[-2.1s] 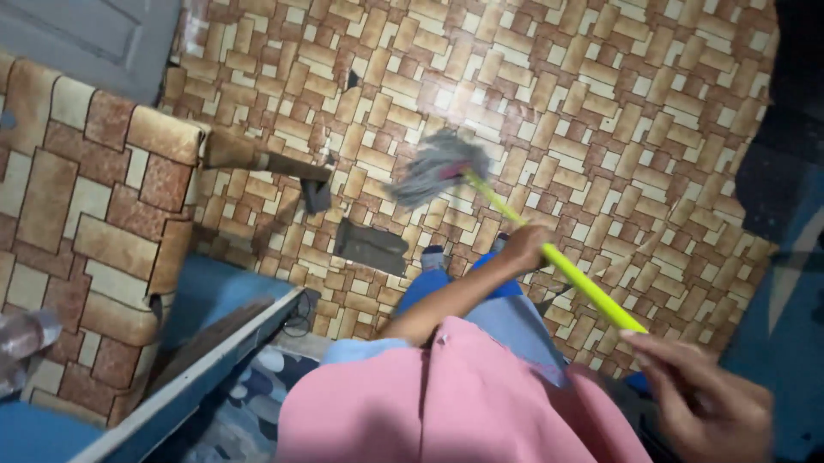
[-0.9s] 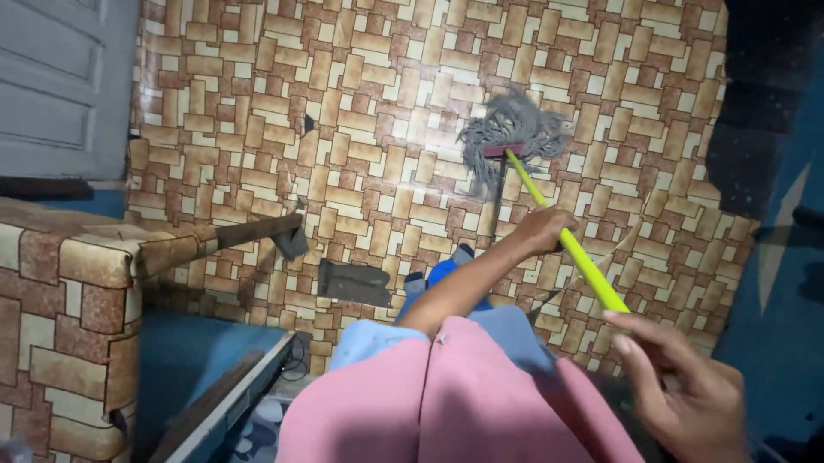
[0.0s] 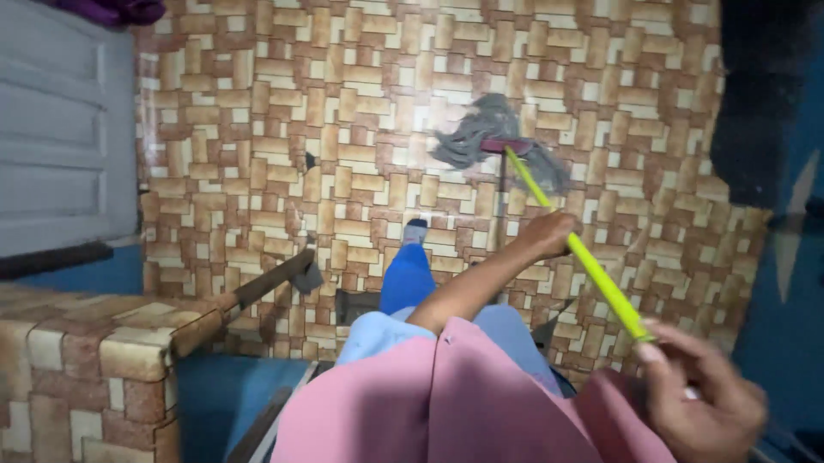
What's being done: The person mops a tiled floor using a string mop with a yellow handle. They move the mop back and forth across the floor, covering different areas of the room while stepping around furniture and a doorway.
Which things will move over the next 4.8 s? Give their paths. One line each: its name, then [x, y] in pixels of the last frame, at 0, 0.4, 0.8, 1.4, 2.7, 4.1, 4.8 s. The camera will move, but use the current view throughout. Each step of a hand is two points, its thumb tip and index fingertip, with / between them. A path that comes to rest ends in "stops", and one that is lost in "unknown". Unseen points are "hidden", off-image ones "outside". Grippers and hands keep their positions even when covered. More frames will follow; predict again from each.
string mop with yellow handle: [542, 199] [374, 216] [422, 201] [380, 326] [401, 387] [379, 409] [597, 363]
left hand: [566, 244]/[571, 241] [428, 246]/[429, 250] [468, 220]/[470, 220] [428, 306]/[433, 309] [467, 342]/[467, 350] [436, 382]/[441, 379] [613, 382]/[619, 381]
right hand: [641, 339]/[654, 321] [489, 322]/[486, 292] [578, 294]/[577, 279] [508, 382]/[493, 364] outside outside outside

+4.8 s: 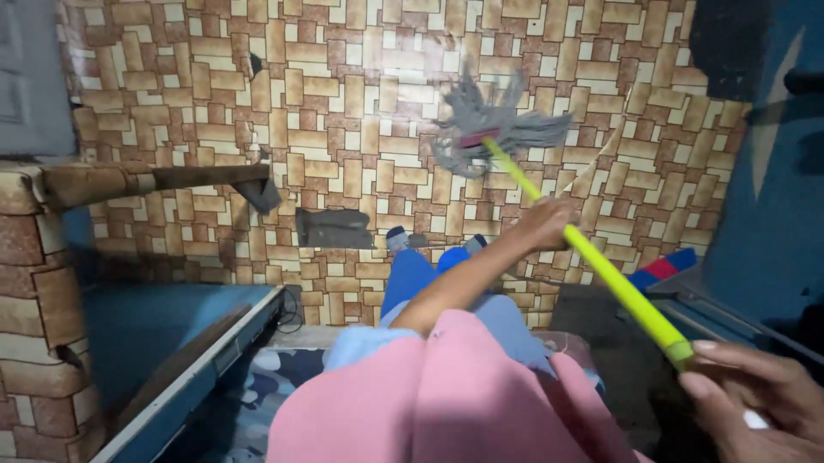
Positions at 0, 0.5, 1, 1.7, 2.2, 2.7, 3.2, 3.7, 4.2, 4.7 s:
string mop with yellow handle: [532, 192] [438, 222] [608, 185] [496, 118] [417, 32] [478, 73] [394, 101] [468, 165] [337, 185] [455, 234]
left hand: [562, 241]/[567, 238] [470, 249]/[470, 247] [603, 231]/[613, 225] [521, 180]/[526, 179] [456, 109]/[452, 110] [502, 151]/[509, 149] [439, 176]/[440, 169] [502, 223]/[514, 217] [386, 236]/[385, 234] [485, 285]/[492, 280]
right hand: [675, 366]/[697, 344] [631, 312]/[624, 306] [718, 355]/[746, 337] [660, 239]/[669, 222] [534, 138]/[542, 112] [621, 174]/[625, 162] [530, 203]/[536, 185] [556, 326]/[560, 311] [434, 312]/[438, 298] outside/[510, 427]

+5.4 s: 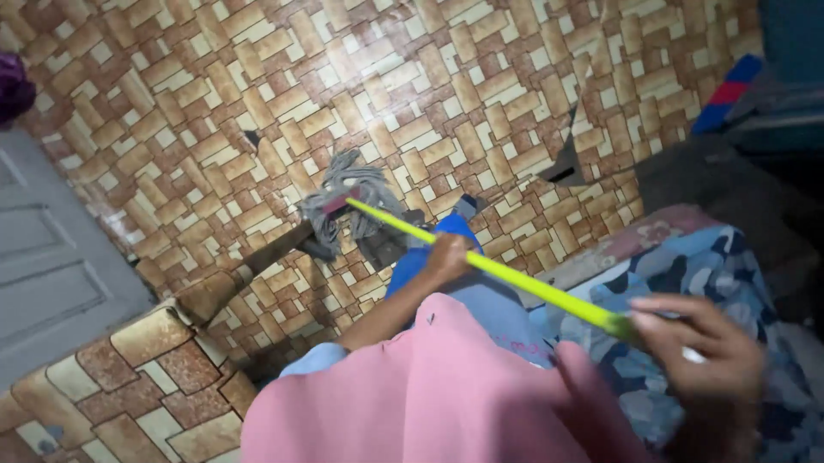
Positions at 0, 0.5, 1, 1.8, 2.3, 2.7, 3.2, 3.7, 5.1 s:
string mop with yellow handle: [422, 235] [547, 198] [479, 261] [582, 300] [714, 259] [577, 323] [714, 244] [496, 265] [535, 58]
left hand: [479, 265]/[476, 262] [573, 246]/[578, 241] [502, 280]/[504, 275] [598, 321]/[601, 312] [711, 289]/[714, 286] [579, 328]/[575, 330] [694, 262]/[696, 265] [498, 266]/[503, 264] [574, 104]/[577, 104]
right hand: [642, 325]/[641, 314] [671, 378]/[684, 361] [699, 366]/[694, 360] outside outside outside outside [714, 359]/[705, 358] [725, 153]/[719, 142]

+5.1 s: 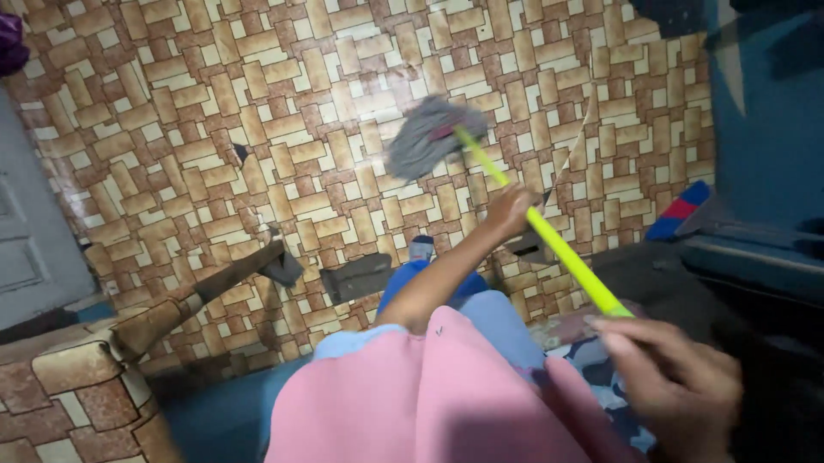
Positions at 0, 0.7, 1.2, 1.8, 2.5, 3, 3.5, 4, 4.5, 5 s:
string mop with yellow handle: [500, 177] [356, 164] [458, 45] [374, 8] outside outside [156, 36] outside [217, 46] outside
left hand: [535, 210]/[536, 211] [415, 191]/[413, 188] [508, 99]/[512, 95] [447, 81]/[446, 74] [285, 72]/[285, 63] outside [264, 92]/[267, 94] outside [309, 123]/[309, 123] [491, 84]/[496, 82]
right hand: [615, 330]/[611, 320] [527, 168]/[518, 160] [715, 24]/[699, 33] outside outside outside outside outside [334, 15]/[348, 3] [451, 12]/outside

